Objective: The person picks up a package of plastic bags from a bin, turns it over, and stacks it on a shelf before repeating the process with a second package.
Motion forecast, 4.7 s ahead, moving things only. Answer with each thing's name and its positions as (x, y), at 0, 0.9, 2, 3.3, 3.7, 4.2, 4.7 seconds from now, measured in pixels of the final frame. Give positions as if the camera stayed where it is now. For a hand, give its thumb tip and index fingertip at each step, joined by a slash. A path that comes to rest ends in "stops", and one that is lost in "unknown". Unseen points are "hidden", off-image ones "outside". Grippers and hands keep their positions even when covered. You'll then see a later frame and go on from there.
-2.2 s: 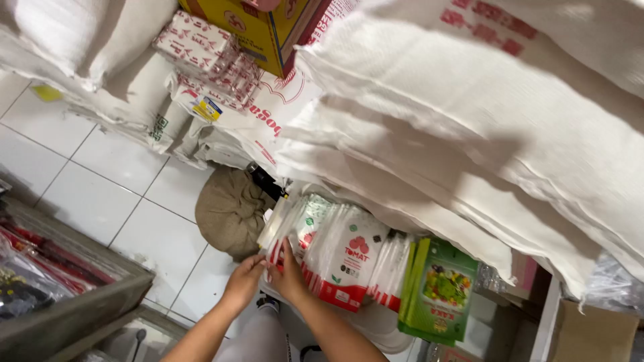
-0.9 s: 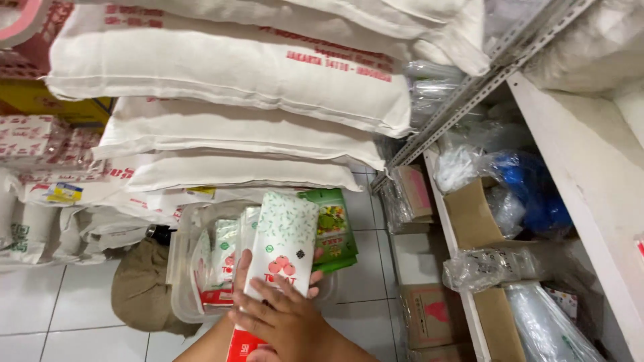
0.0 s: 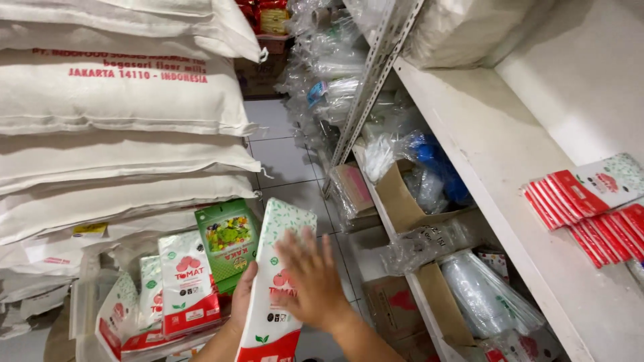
white and red Tomat plastic bag pack: (279, 280) (413, 274) (506, 246) (618, 212) (590, 186) stops
left hand: (254, 260)/(290, 254) (435, 290)/(449, 251) (536, 205)/(540, 215) (623, 192)/(600, 184) (544, 192)/(539, 180) (410, 240)/(413, 231) (318, 273)/(325, 267)
right hand: (271, 297)/(282, 245) (452, 286)/(422, 249) (509, 261)/(543, 246) (631, 265)/(625, 249) (591, 286)/(579, 267) (525, 301)/(514, 286) (404, 282)/(393, 274)

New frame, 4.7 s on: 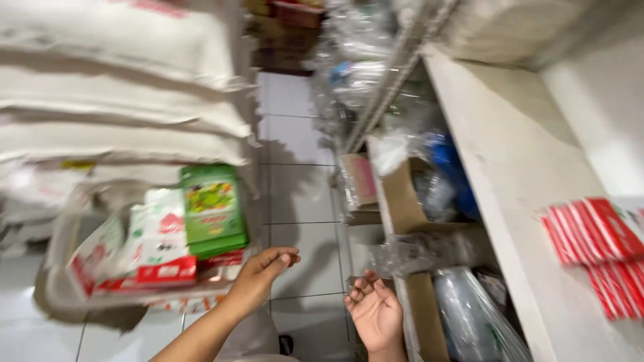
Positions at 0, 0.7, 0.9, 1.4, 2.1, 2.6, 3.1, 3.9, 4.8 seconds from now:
white and red Tomat plastic bag pack: (98, 253) (98, 253) (98, 253) (112, 262) (59, 248) outside (124, 223) (327, 235) (375, 308)
left hand: (286, 259)/(297, 254) (137, 264)/(145, 259) (96, 273)/(78, 265) (120, 296)/(120, 291) (53, 246)/(89, 235) outside (112, 256)/(159, 234) (328, 334)/(345, 307) (403, 289)/(402, 225)
right hand: (379, 286)/(370, 275) (209, 276)/(195, 276) (168, 268)/(160, 268) (127, 261)/(124, 279) (44, 271)/(75, 235) (40, 299)/(28, 253) (40, 282)/(49, 207) (374, 257)/(339, 200) (399, 323)/(382, 283)

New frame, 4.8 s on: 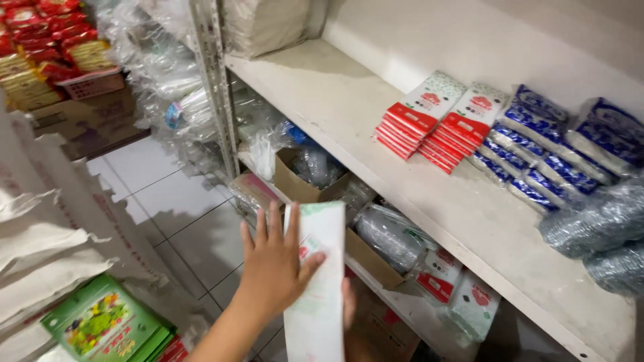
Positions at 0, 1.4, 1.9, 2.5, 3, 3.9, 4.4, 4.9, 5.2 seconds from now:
white and red Tomat plastic bag pack: (315, 284) (432, 121) (447, 113) (428, 104) stops
wide white and red Tomat plastic bag pack: outside outside outside outside outside outside (117, 360) outside outside
left hand: (321, 255)/(290, 208) (435, 97)/(428, 91) (450, 89)/(446, 91) (349, 152)/(351, 137) (278, 241)/(284, 223) (141, 357)/(149, 346) outside outside outside
right hand: (347, 280)/(320, 260) (431, 157)/(428, 148) (443, 160)/(445, 152) (471, 235)/(459, 220) (424, 266)/(407, 250) (211, 349)/(201, 354) outside outside outside

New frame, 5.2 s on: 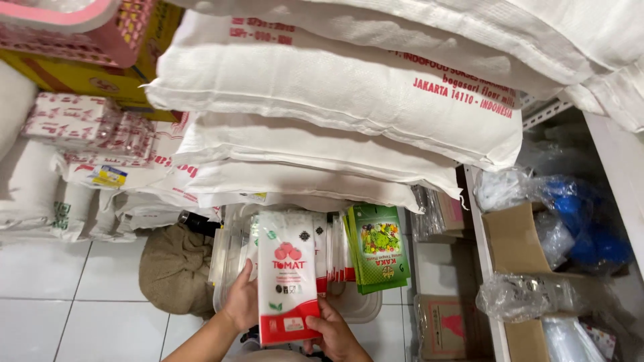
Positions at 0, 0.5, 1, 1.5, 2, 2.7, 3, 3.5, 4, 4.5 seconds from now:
wide white and red Tomat plastic bag pack: (288, 276) (334, 295) (439, 309) (515, 329) outside outside outside outside outside outside
left hand: (248, 257)/(284, 268) (270, 261)/(325, 242) (364, 261)/(413, 254) (445, 275)/(497, 290) outside (576, 349)/(551, 303) (553, 321)/(546, 322) (643, 256)/(639, 259) outside outside
right hand: (308, 317)/(303, 297) (317, 343)/(329, 297) (411, 343)/(446, 285) (467, 360)/(506, 302) outside/(561, 310) (570, 361)/(536, 324) (578, 361)/(578, 330) (586, 348)/(560, 335) outside/(643, 308) outside

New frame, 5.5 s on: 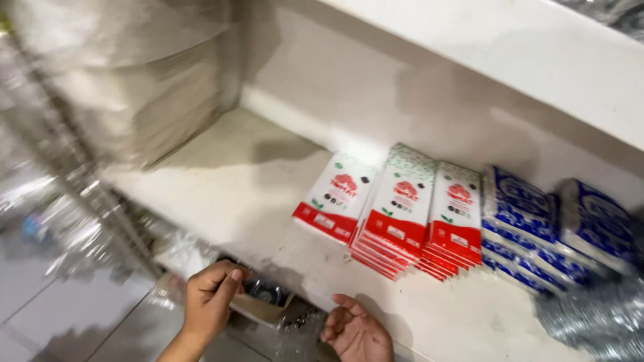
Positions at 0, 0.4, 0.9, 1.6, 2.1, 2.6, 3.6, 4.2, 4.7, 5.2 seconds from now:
left hand: (239, 272)/(248, 277) outside outside outside outside outside unknown
right hand: (364, 314)/(336, 300) (345, 339)/(323, 320) outside outside outside outside outside outside outside outside

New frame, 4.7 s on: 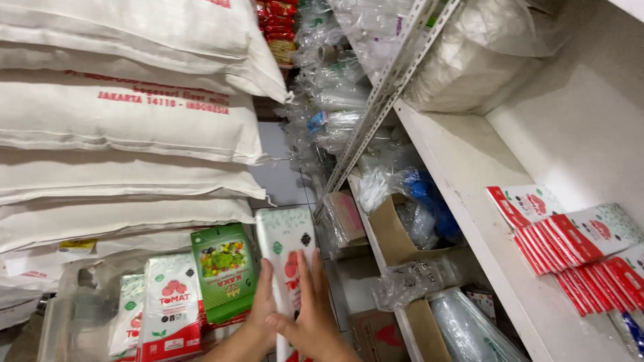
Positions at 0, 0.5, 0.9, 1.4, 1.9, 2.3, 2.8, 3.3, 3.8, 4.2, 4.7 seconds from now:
wide white and red Tomat plastic bag pack: (292, 284) (421, 281) (426, 290) (437, 299) (451, 261) (496, 235) (537, 228) (560, 225) (535, 201) stops
left hand: (261, 262)/(301, 257) (410, 360)/(434, 345) (452, 348)/(460, 292) (457, 312)/(435, 261) (457, 229)/(456, 225) (511, 195)/(501, 194) (535, 213)/(524, 206) (550, 217)/(546, 205) (505, 214)/(504, 206) (415, 247)/(412, 243) (355, 300)/(352, 297)
right hand: (270, 319)/(305, 257) (464, 299)/(402, 256) (456, 303)/(408, 267) (445, 309)/(416, 279) (447, 300)/(434, 275) (491, 288)/(475, 277) (546, 276)/(526, 262) (570, 278)/(546, 262) (543, 322)/(525, 295) (503, 337)/(488, 310) (426, 334)/(407, 315)

